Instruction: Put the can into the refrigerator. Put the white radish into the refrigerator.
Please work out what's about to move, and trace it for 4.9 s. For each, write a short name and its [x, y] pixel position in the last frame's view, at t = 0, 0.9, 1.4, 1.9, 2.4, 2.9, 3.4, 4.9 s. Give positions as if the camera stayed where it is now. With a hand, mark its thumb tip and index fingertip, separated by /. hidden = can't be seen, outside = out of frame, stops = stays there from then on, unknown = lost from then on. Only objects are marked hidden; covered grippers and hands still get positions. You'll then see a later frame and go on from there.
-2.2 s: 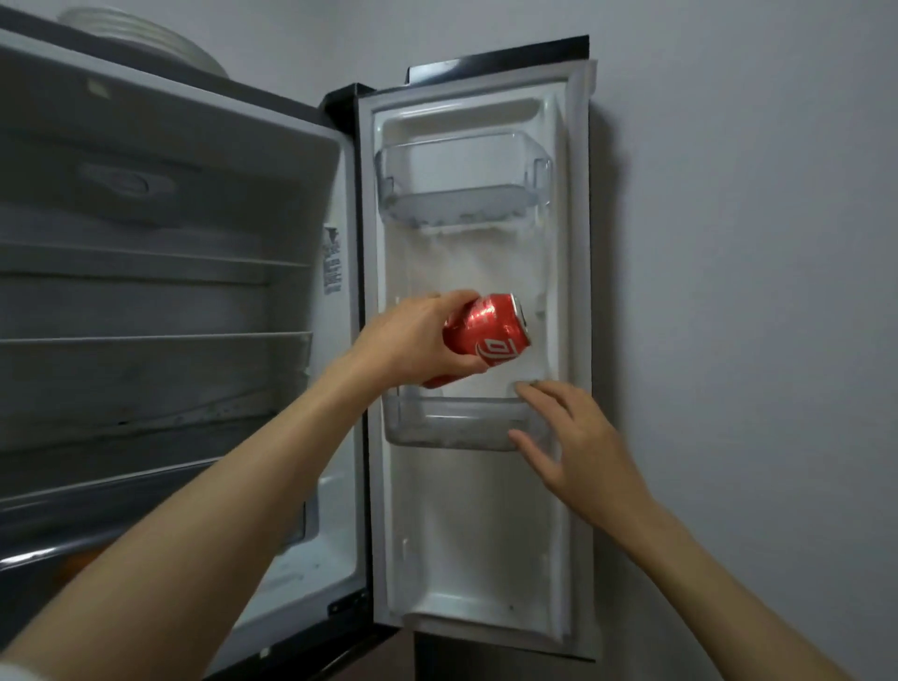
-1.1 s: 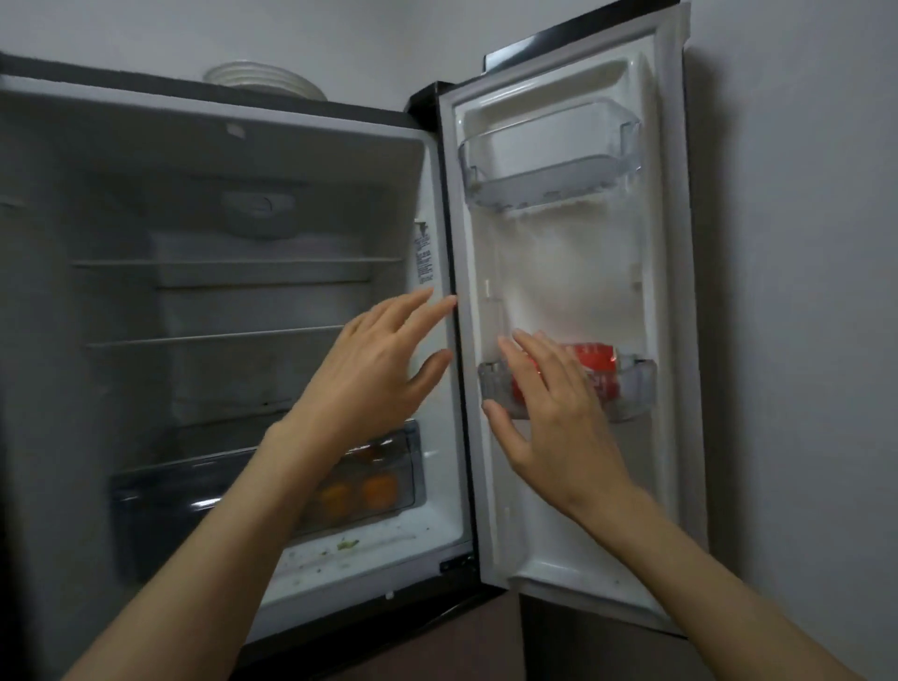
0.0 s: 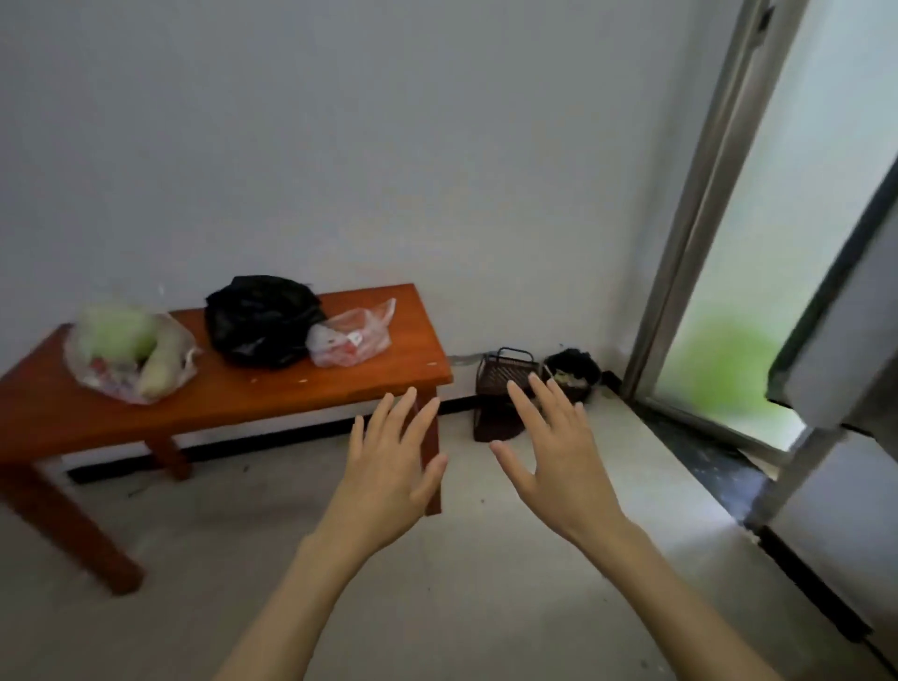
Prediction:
white radish: [164, 361] [164, 361] [164, 361] [164, 361] [154, 363] [157, 354] [148, 341] [288, 448]
left hand: [444, 445]/[432, 386] [140, 386]/[132, 360] [132, 346]/[130, 337] [132, 370]/[142, 360] [117, 390]/[130, 398] [105, 396]/[123, 400] [121, 397]/[138, 389] [256, 463]/[302, 421]
right hand: [492, 439]/[507, 383] [170, 363]/[180, 329] [147, 333]/[154, 317] [149, 362]/[149, 360] [145, 360]/[162, 365] [135, 373]/[172, 353] [131, 338]/[158, 344] [264, 432]/[313, 436]

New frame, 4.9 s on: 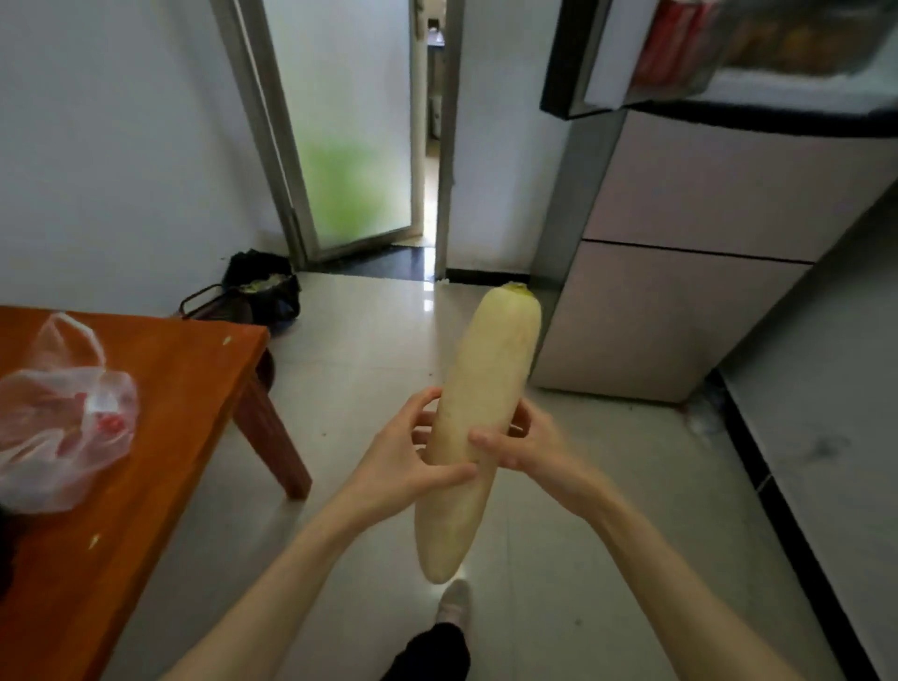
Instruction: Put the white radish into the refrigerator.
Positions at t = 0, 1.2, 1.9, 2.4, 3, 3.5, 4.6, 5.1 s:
white radish: [476, 421] [864, 138] outside outside outside outside hidden hidden
left hand: [487, 464]/[457, 386] [875, 125]/[849, 105] outside outside outside outside [756, 176]/[703, 155] [590, 381]/[537, 366]
right hand: [460, 435]/[469, 390] [892, 116]/[883, 111] outside outside outside outside [757, 167]/[754, 122] [598, 342]/[557, 284]

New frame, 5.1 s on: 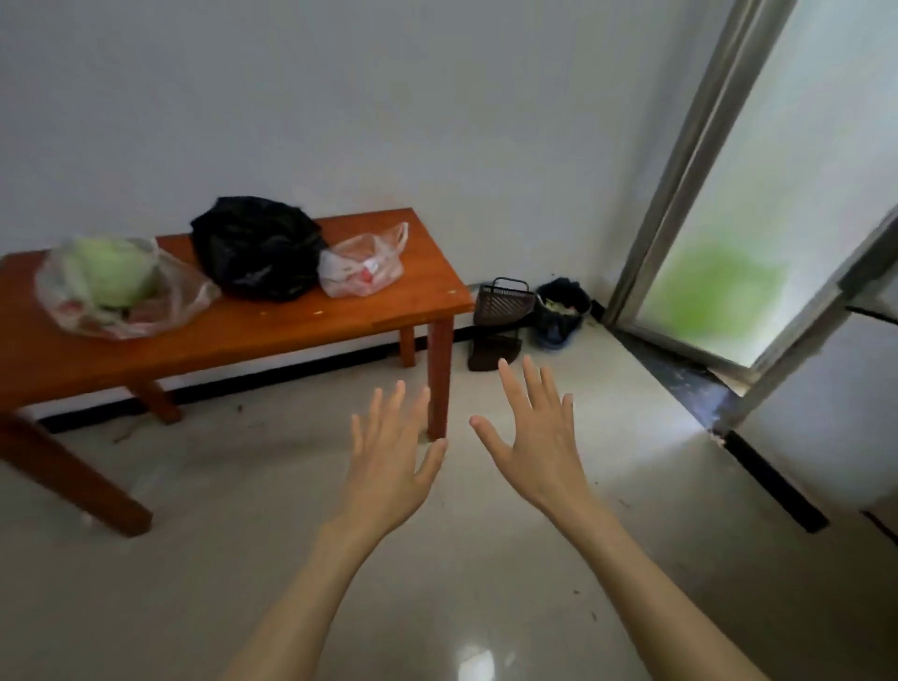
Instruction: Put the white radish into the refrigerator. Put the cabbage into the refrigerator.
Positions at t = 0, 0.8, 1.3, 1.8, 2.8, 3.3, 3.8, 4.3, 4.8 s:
large clear plastic bag: [121, 288] [121, 288] [121, 288] [112, 284] [111, 286] [109, 277] [115, 291] [102, 285] [76, 253]
left hand: [443, 431]/[422, 377] [180, 295]/[157, 273] [101, 272]/[89, 255] [81, 229]/[68, 223] [62, 246]/[64, 237] [70, 243]/[74, 246] [68, 275]/[67, 270] [60, 300]/[68, 285] [75, 248]/[64, 263]
right hand: [472, 412]/[502, 354] [211, 270]/[224, 234] [147, 246]/[158, 226] [123, 233]/[129, 225] [131, 258]/[141, 252] [151, 238]/[146, 237] [155, 260]/[163, 258] [157, 287]/[146, 267] [125, 246]/[141, 259]

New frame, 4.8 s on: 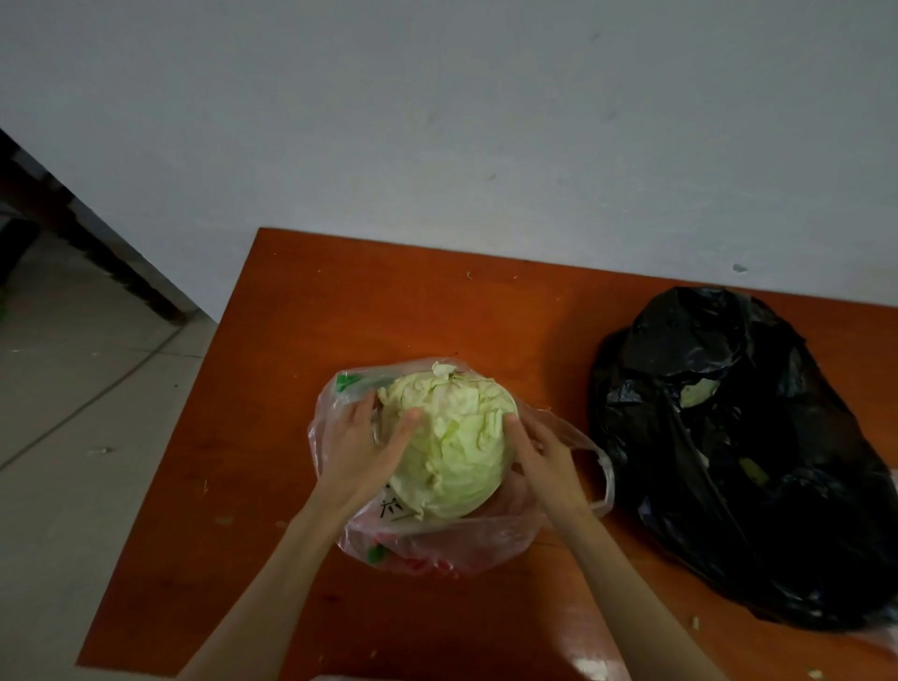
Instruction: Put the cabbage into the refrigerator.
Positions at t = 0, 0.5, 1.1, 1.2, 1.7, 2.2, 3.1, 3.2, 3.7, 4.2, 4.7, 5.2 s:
green cabbage: [446, 441] [455, 449] [534, 540] [549, 593] outside hidden hidden hidden hidden hidden hidden hidden
left hand: [420, 410]/[377, 383] [464, 464]/[401, 401] [555, 578]/[481, 433] [562, 628]/[519, 500] outside unknown
right hand: [505, 413]/[502, 407] [496, 437]/[486, 425] [607, 540]/[574, 479] [626, 589]/[602, 524] outside unknown

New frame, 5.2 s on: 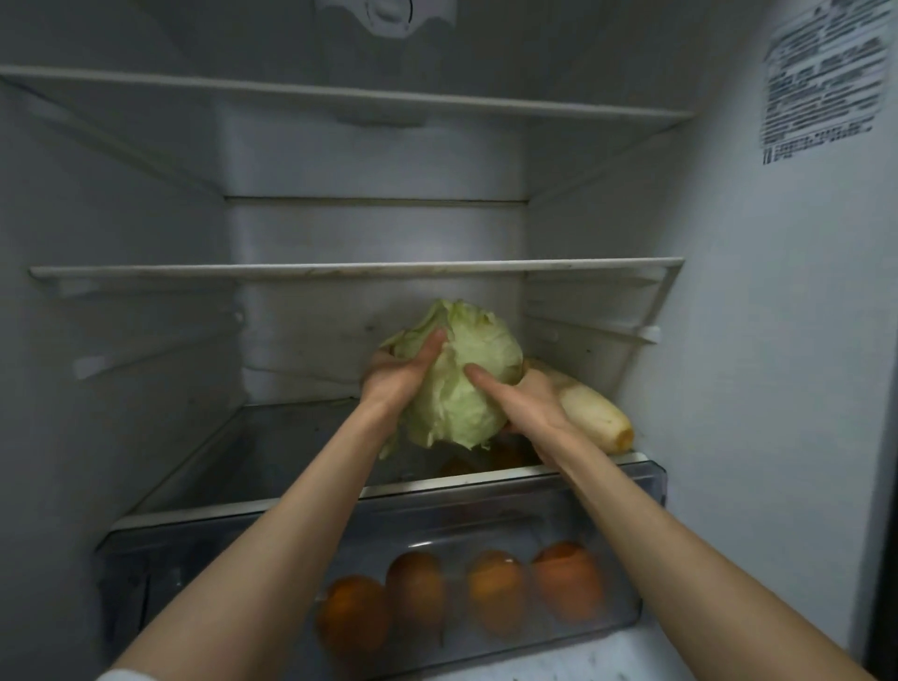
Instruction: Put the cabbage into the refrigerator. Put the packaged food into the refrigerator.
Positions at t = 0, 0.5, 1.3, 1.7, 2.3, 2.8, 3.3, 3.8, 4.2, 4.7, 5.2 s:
green cabbage: [455, 374] [439, 370] [448, 395] stops
left hand: [447, 329]/[424, 347] [418, 349]/[407, 367] outside/[409, 650] unknown
right hand: [460, 367]/[475, 371] [458, 348]/[481, 335] outside/[544, 605] unknown

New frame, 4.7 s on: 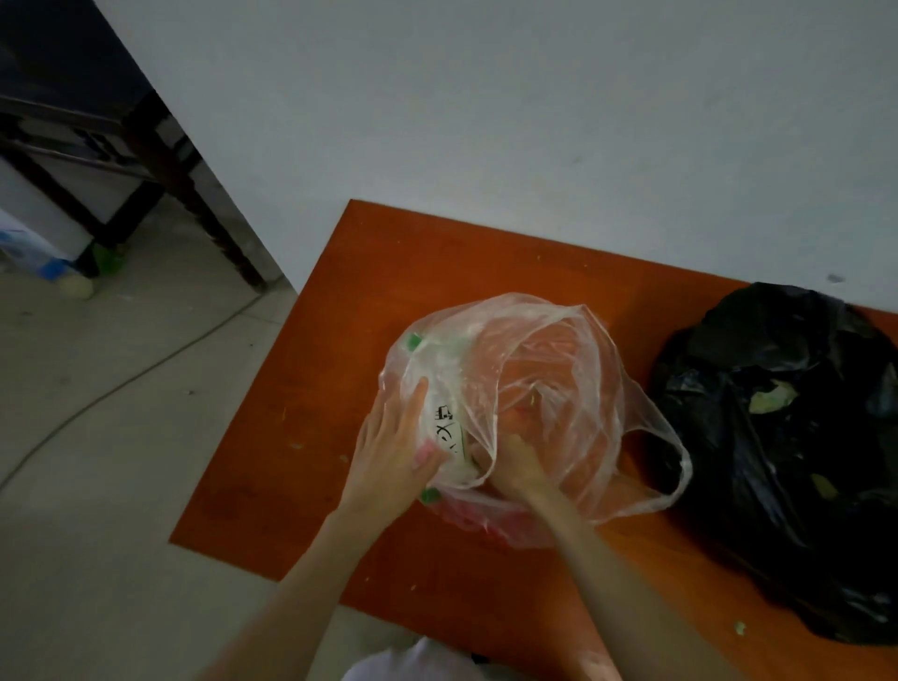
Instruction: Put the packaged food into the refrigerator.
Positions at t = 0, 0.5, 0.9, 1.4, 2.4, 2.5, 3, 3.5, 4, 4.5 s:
green and white food packet: [442, 417] [441, 409] [490, 400] [562, 506] hidden hidden hidden hidden hidden hidden
large clear plastic bag: [512, 417] [504, 412] [503, 414] [483, 412] hidden hidden hidden hidden hidden hidden
left hand: [451, 440]/[419, 371] [396, 415]/[400, 363] [399, 420]/[404, 356] [434, 438]/[446, 392] unknown
right hand: [477, 446]/[473, 457] [476, 421]/[475, 425] [527, 388]/[527, 388] [645, 528]/[638, 543] unknown

